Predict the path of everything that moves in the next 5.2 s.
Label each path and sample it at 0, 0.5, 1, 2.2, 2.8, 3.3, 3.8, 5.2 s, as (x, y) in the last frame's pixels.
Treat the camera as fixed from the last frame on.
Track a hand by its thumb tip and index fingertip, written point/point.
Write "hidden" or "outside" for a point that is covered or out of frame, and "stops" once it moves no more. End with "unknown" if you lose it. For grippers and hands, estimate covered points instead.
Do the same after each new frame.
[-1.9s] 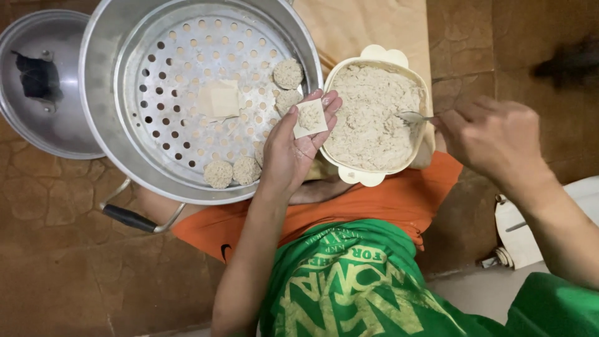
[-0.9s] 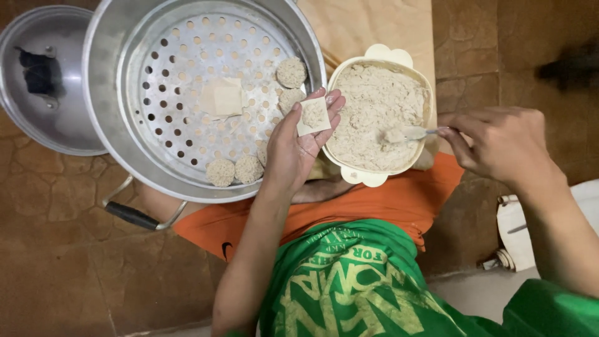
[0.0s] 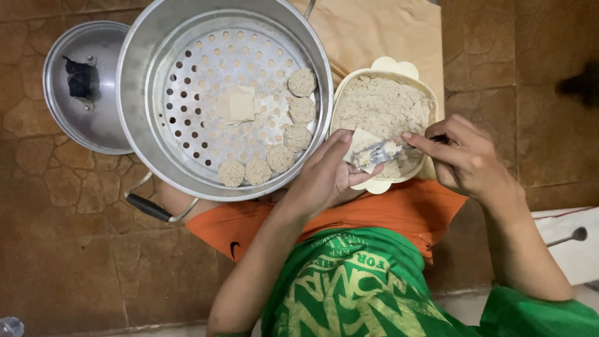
square dumpling wrapper with filling: (364, 150) (377, 175) (379, 184) (377, 164) (369, 152) (368, 141) (364, 146) (362, 152)
metal fork: (402, 147) (405, 156) (411, 154) (415, 136) (448, 124) (411, 147) (417, 148) (420, 149)
left hand: (351, 134)/(376, 127) (369, 160)/(391, 169) (377, 164)/(395, 183) (369, 144)/(393, 151) (367, 142)/(388, 145) (354, 136)/(377, 130) (345, 139)/(366, 129) (343, 145)/(355, 162)
right hand: (436, 140)/(407, 136) (437, 138)/(404, 146) (438, 138)/(409, 146) (448, 121)/(417, 125) (478, 111)/(453, 109) (473, 151)/(417, 140) (457, 145)/(425, 142) (474, 148)/(429, 139)

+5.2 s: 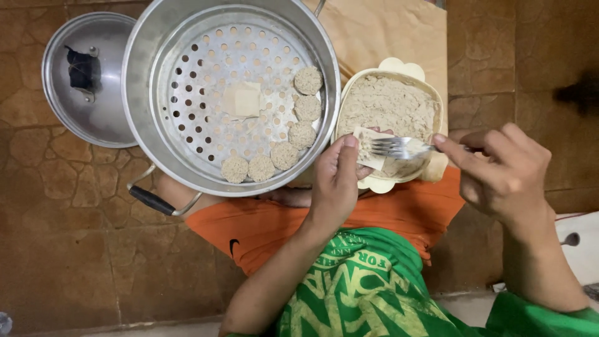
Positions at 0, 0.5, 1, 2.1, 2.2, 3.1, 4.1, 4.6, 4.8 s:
square dumpling wrapper with filling: (371, 149) (368, 151) (366, 145) (329, 120) stops
metal fork: (428, 148) (415, 150) (418, 147) (428, 98) (425, 99) (419, 100) (416, 108) (420, 109) (420, 112)
left hand: (353, 141)/(362, 158) (354, 142)/(360, 165) (349, 135)/(378, 122) (317, 110)/(337, 104) stops
right hand: (482, 148)/(437, 138) (477, 149)/(421, 139) (478, 151)/(426, 136) (430, 97)/(473, 103) (431, 92)/(464, 101) (425, 93)/(445, 102) (418, 99)/(445, 109) (428, 106)/(451, 112) (422, 104)/(451, 119)

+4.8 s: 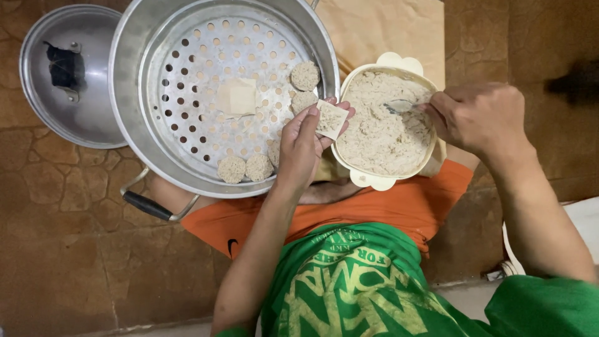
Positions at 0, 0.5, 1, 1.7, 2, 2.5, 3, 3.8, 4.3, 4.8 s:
square dumpling wrapper with filling: (330, 120) (340, 122) (372, 146) (373, 158) (370, 147) (373, 145) (371, 146) (373, 148) (374, 150) (363, 143)
metal fork: (420, 107) (437, 108) (408, 136) (427, 141) (429, 138) (438, 136) (419, 146) (415, 149) (432, 143) (433, 139)
left hand: (318, 110)/(338, 103) (327, 110)/(347, 105) (364, 128)/(388, 125) (377, 143)/(395, 140) (370, 135)/(383, 125) (367, 133)/(384, 120) (363, 138)/(373, 123) (356, 137)/(376, 118) (358, 136)/(381, 119) (347, 129)/(369, 114)
right hand: (423, 98)/(452, 113) (447, 105)/(456, 112) (446, 127)/(410, 131) (459, 124)/(427, 132) (469, 128)/(437, 128) (483, 128)/(445, 127) (479, 133)/(421, 135) (476, 142)/(415, 139) (493, 139)/(441, 132) (479, 131)/(441, 129)

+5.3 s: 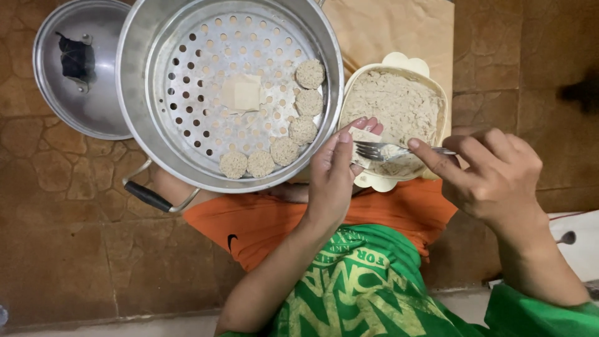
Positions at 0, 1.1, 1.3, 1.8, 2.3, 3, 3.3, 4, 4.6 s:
square dumpling wrapper with filling: (364, 147) (357, 143) (361, 143) (356, 144) (357, 146) (358, 145) (356, 144) stops
right hand: (465, 148)/(411, 141) (478, 153)/(426, 137) (462, 153)/(413, 142) (473, 161)/(420, 143) (475, 156)/(426, 136) (472, 158)/(419, 137) (453, 153)/(404, 136) (464, 156)/(414, 141) (453, 151)/(414, 142)

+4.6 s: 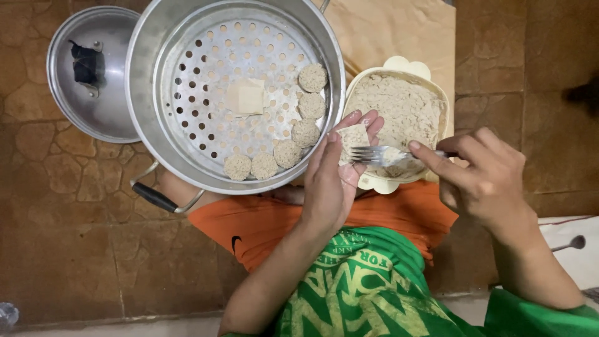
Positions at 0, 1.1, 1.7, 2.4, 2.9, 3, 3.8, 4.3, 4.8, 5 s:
square dumpling wrapper with filling: (353, 143) (351, 142) (355, 143) (351, 139) (345, 136) (339, 135) (329, 122) stops
metal fork: (408, 154) (413, 147) (410, 144) (421, 143) (437, 131) (442, 124) (443, 97) (439, 93) (435, 98) (434, 97)
left hand: (337, 132)/(361, 114) (338, 133)/(363, 113) (352, 138)/(369, 116) (346, 131)/(364, 113) (338, 131)/(354, 111) (331, 130)/(346, 109) (321, 112)/(341, 101) stops
right hand: (453, 152)/(414, 144) (460, 147)/(417, 137) (456, 145)/(413, 134) (474, 145)/(428, 135) (487, 137)/(445, 123) (499, 141)/(457, 127) (450, 87)/(474, 112) (450, 78)/(477, 96) (446, 95)/(460, 114) (442, 93)/(459, 108)

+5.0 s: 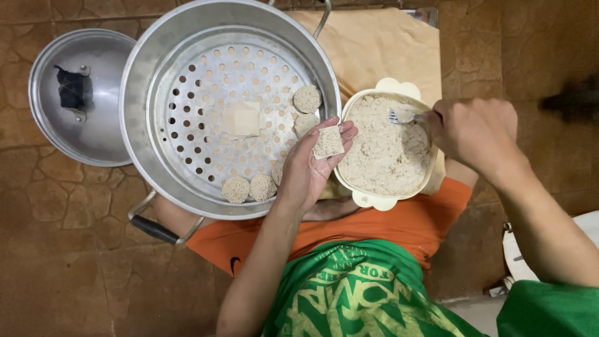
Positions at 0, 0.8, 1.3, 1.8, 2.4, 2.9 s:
square dumpling wrapper with filling: (328, 141) (327, 141) (326, 141) (328, 140) (363, 173) (367, 174)
metal fork: (425, 115) (420, 114) (424, 118) (429, 117) (399, 155) (414, 156)
left hand: (319, 132)/(338, 122) (318, 131)/(338, 121) (316, 130)/(337, 119) (318, 129)/(338, 120) (358, 160)/(384, 149) (356, 160)/(379, 156)
right hand: (432, 112)/(449, 125) (427, 111)/(448, 127) (434, 114)/(455, 129) (445, 120)/(446, 123) (434, 148)/(400, 149) (440, 146)/(417, 147)

